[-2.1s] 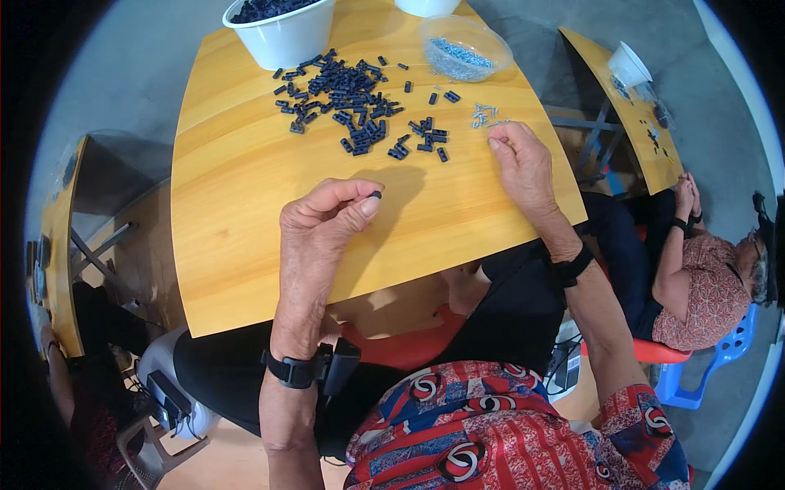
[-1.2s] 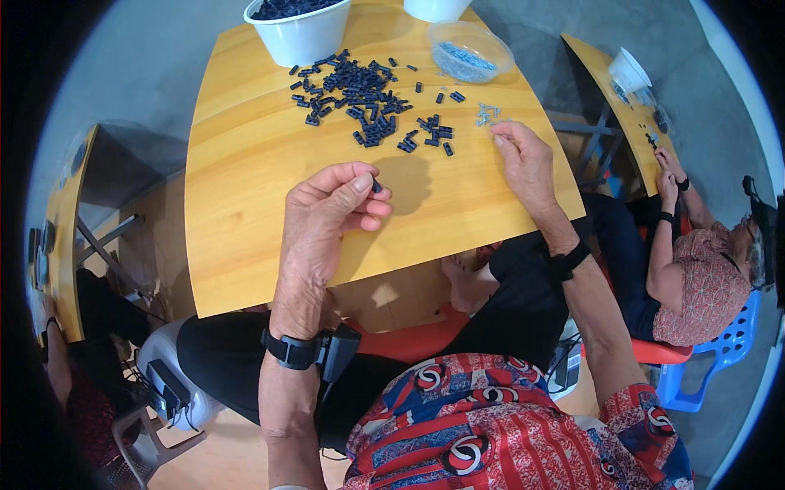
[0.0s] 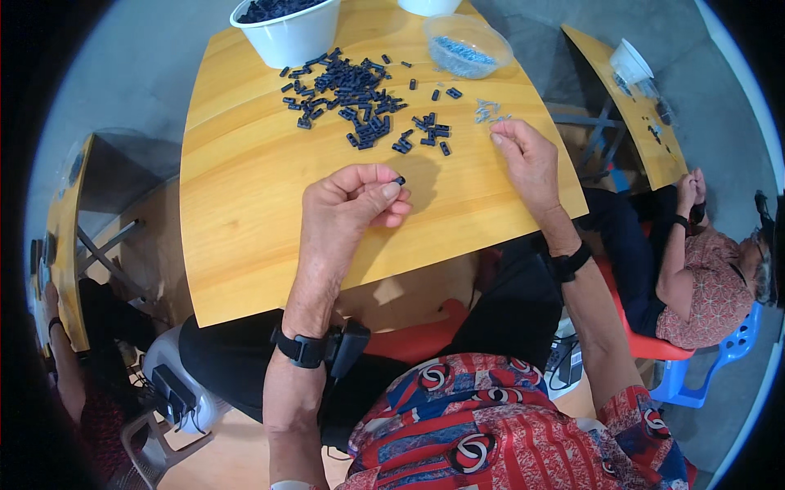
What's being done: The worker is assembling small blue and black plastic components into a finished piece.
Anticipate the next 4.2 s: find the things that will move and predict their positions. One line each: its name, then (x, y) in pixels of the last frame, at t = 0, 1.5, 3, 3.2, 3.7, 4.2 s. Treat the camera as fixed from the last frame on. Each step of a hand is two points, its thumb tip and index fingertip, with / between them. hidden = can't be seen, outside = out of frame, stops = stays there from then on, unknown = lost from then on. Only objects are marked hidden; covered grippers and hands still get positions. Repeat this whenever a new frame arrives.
small black plastic connector piece: (400, 180) (407, 188) (419, 202) (418, 205) (414, 200) (410, 195)
left hand: (390, 187)/(393, 180) (401, 195)/(404, 189) (414, 210)/(420, 201) (413, 210)/(418, 207) (407, 205)/(414, 202) (401, 200)/(407, 197)
right hand: (497, 140)/(497, 135) (420, 172)/(407, 172) (428, 190)/(415, 169) (428, 192)/(411, 169) (408, 198)/(406, 178) (438, 197)/(427, 184)

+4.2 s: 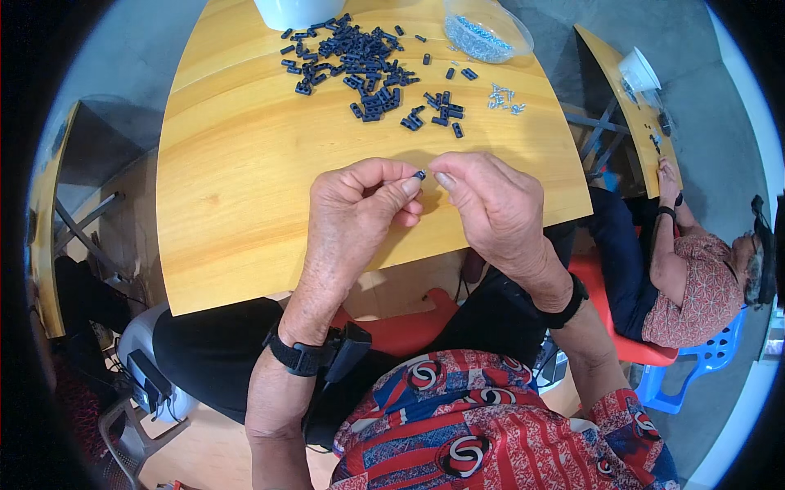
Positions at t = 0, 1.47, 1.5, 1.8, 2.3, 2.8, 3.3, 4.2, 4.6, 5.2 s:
small black plastic connector piece: (457, 130) (457, 130) (457, 130) (457, 130) (457, 130) hidden hidden (440, 169) (432, 178) (426, 180)
right hand: (451, 181)/(442, 166) (469, 131)/(471, 127) (466, 132)/(470, 127) (457, 137)/(465, 130) (473, 124)/(475, 120) (447, 117)/(445, 108) (440, 107)/(445, 108) (452, 160)/(447, 167) (440, 168)/(433, 174) (432, 167)/(431, 177)

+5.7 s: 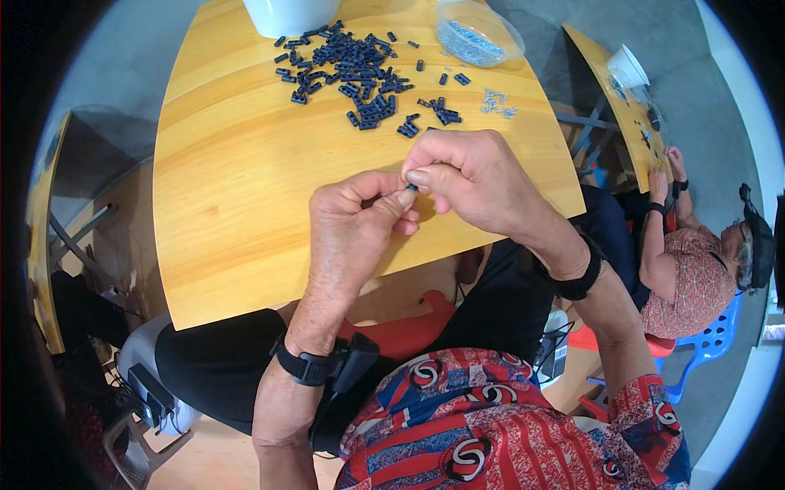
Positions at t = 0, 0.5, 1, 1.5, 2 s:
small black plastic connector piece: (411, 187) (405, 176) (403, 173) (404, 177) (406, 181)
small black plastic connector piece: (415, 185) (408, 168) stops
left hand: (406, 192)/(413, 188) (396, 184)/(403, 178) stops
right hand: (416, 175)/(418, 179) (411, 166)/(408, 166) (414, 163)/(415, 159) (411, 172)/(412, 171) (418, 162)/(412, 165)

